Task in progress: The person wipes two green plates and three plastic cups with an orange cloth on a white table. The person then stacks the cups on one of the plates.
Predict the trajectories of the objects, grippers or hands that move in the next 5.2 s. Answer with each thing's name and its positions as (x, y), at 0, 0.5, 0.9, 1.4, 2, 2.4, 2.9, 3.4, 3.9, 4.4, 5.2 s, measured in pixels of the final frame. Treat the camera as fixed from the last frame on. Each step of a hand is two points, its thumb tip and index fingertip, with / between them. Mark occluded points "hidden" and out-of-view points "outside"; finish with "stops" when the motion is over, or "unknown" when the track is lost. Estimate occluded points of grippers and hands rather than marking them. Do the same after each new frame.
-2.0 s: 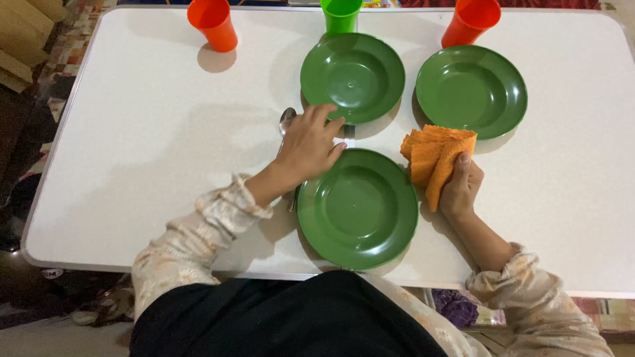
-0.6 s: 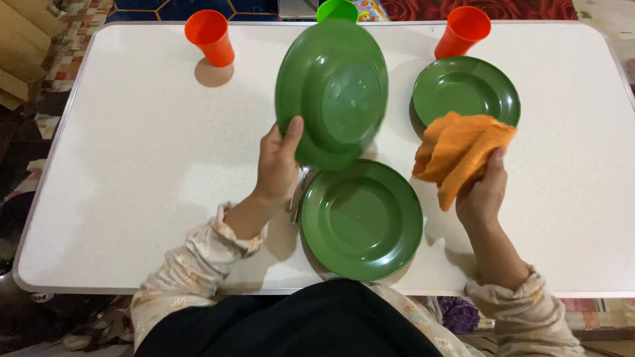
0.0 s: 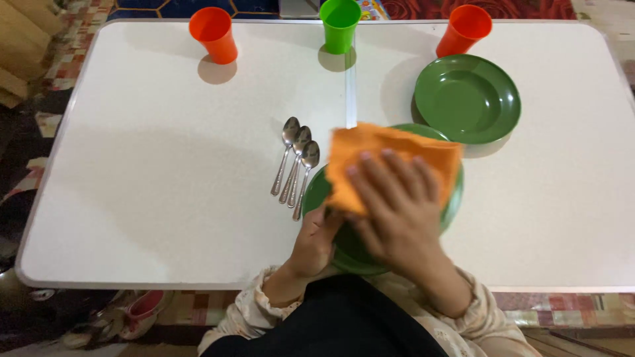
orange cloth: (389, 164) (370, 172) (391, 160) (346, 183) (384, 155) (374, 160) (348, 187) (399, 160) (359, 187) (408, 164) (372, 198)
green plate: (395, 188) (371, 191) (365, 199) (366, 174) (360, 188) (338, 162) (359, 154) (354, 177) (350, 150) (372, 191) (358, 155)
left hand: (339, 208)/(357, 209) (330, 233)/(306, 203) (323, 226)/(314, 211) (328, 205)/(346, 185) (311, 210)/(306, 194) (272, 196)/(310, 168) (299, 196)/(326, 189) (290, 215)/(320, 181) (293, 207)/(335, 183) (324, 229)/(321, 238) (327, 230)/(343, 192)
right hand: (347, 213)/(349, 170) (341, 218)/(339, 178) (367, 191)/(379, 149) (318, 235)/(314, 195) (361, 184)/(373, 142) (350, 195)/(366, 151) (323, 232)/(313, 206) (378, 197)/(400, 149) (338, 229)/(328, 210) (385, 209)/(403, 157) (348, 237)/(334, 227)

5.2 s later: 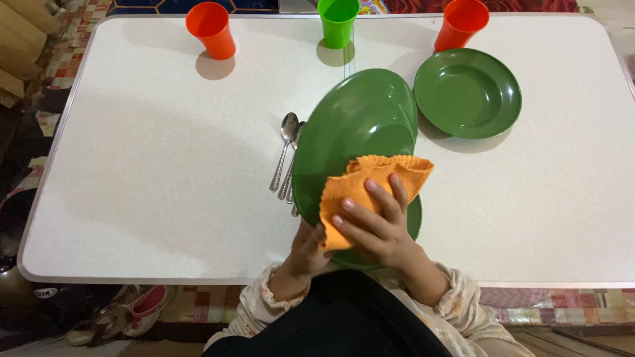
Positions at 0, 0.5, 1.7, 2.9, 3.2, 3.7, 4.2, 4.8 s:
orange cloth: (369, 193) (434, 173) (461, 179) (394, 174) (362, 202) (405, 166) (395, 168) (460, 152)
green plate: (355, 151) (388, 187) (381, 159) (365, 190) (381, 196) (355, 190) (365, 202) (367, 200)
left hand: (324, 224)/(340, 187) (344, 244)/(358, 232) (327, 211)/(331, 190) (317, 195)/(324, 166) (323, 198)/(331, 163) (289, 209)/(301, 191) (309, 201)/(323, 166) (309, 207)/(312, 176)
right hand: (344, 232)/(331, 222) (412, 217)/(438, 159) (474, 163)/(448, 165) (371, 202)/(375, 172) (341, 244)/(336, 208) (396, 198)/(387, 168) (384, 199)/(381, 170) (460, 165)/(449, 169)

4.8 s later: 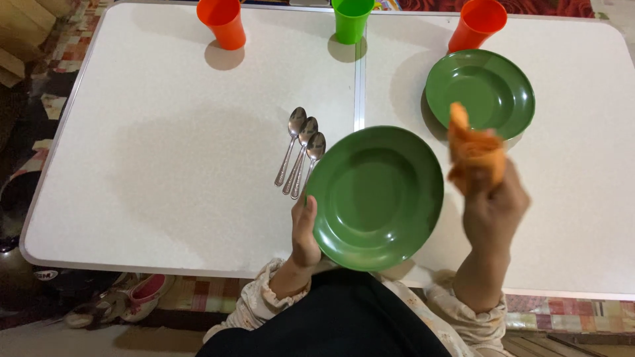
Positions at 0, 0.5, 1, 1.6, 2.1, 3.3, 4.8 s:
orange cloth: (474, 154) (421, 167) (424, 166) (474, 150) (399, 169) (391, 158) (343, 215)
green plate: (375, 198) (387, 225) (388, 224) (383, 211) (370, 195) (355, 191) (356, 186)
left hand: (316, 203)/(320, 171) (339, 214)/(352, 183) (337, 206)/(352, 175) (310, 206)/(323, 181) (312, 209)/(317, 182) (295, 218)/(309, 172) (297, 213)/(313, 188)
right hand: (474, 167)/(461, 171) (411, 174)/(422, 167) (419, 174)/(425, 161) (466, 153)/(476, 151) (399, 190)/(413, 152) (354, 184)/(383, 171) (336, 265)/(331, 239)

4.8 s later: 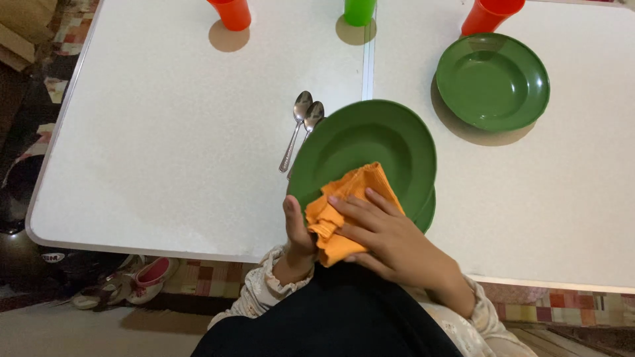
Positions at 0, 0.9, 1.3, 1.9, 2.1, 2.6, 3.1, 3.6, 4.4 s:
orange cloth: (349, 208) (367, 190) (394, 178) (461, 165) (463, 172) (475, 211) (398, 213) (452, 174) (372, 191)
green plate: (362, 178) (379, 186) (346, 162) (376, 198) (382, 209) (399, 179) (353, 177) (378, 208) (361, 144)
left hand: (302, 205)/(318, 180) (321, 192)/(326, 161) (278, 192)/(290, 160) (300, 207)/(319, 167) (303, 227)/(322, 184) (304, 188)/(326, 165) (290, 175)/(310, 157) (334, 241)/(344, 240) (297, 185)/(365, 185)
right hand: (342, 259)/(337, 233) (333, 259)/(340, 215) (365, 216)/(370, 204) (439, 186)/(472, 147) (454, 191)/(471, 162) (468, 247)/(474, 200) (407, 251)/(393, 239) (459, 186)/(450, 181) (356, 235)/(344, 227)

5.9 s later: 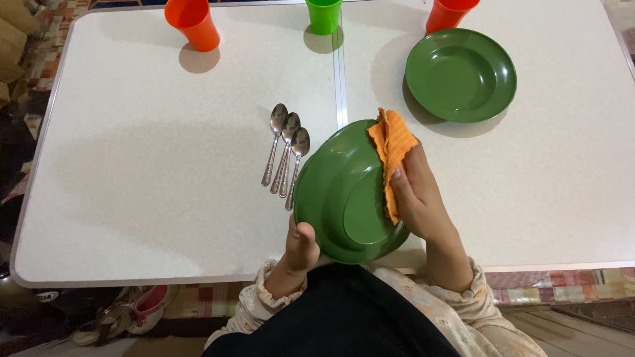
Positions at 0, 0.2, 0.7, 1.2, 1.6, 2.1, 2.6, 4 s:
orange cloth: (394, 154) (399, 162) (441, 163) (453, 144) (453, 143) (545, 144) (523, 111) (349, 203)
green plate: (355, 192) (351, 195) (347, 191) (362, 189) (357, 194) (349, 247) stops
green plate: (460, 75) (460, 75) (460, 75) (460, 75) (466, 87) (450, 115) (368, 172) (354, 179)
left hand: (310, 226)/(323, 196) (301, 222)/(314, 181) (308, 234)/(296, 190) (341, 225)/(371, 218) (371, 268)/(367, 219) (355, 205)/(316, 142) (328, 214)/(326, 174) (289, 199)/(334, 180)
right hand: (395, 168)/(395, 132) (392, 171)/(406, 127) (437, 155)/(442, 156) (451, 145)/(470, 100) (460, 142)/(453, 125) (534, 128)/(538, 146) (539, 108)/(514, 93) (319, 262)/(308, 211)

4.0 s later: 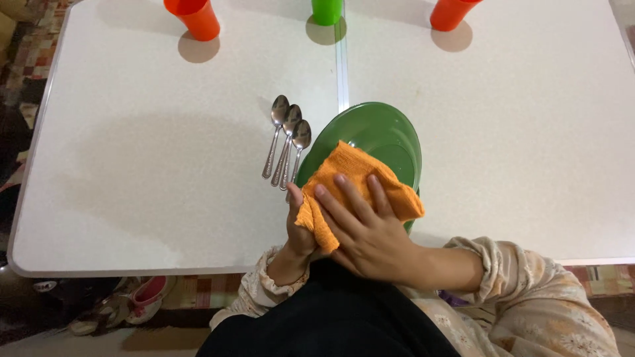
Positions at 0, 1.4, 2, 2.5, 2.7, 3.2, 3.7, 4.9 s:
orange cloth: (355, 193) (397, 120) (346, 181) (396, 123) (416, 122) (393, 144) (377, 173) (379, 178)
green plate: (362, 169) (349, 172) (345, 134) (322, 121) (342, 136) (330, 132) (370, 149) (350, 138)
left hand: (293, 189)/(338, 171) (282, 200)/(331, 168) (268, 194)/(318, 172) (260, 179)/(296, 138) (275, 187)/(302, 148) (262, 181)/(307, 145) (296, 188)/(342, 166) (323, 167)/(349, 170)
right hand: (324, 252)/(313, 201) (367, 170)/(375, 135) (326, 235)/(302, 201) (369, 184)/(373, 121) (392, 160)/(402, 94) (342, 204)/(362, 137) (321, 224)/(311, 188) (331, 218)/(314, 195)

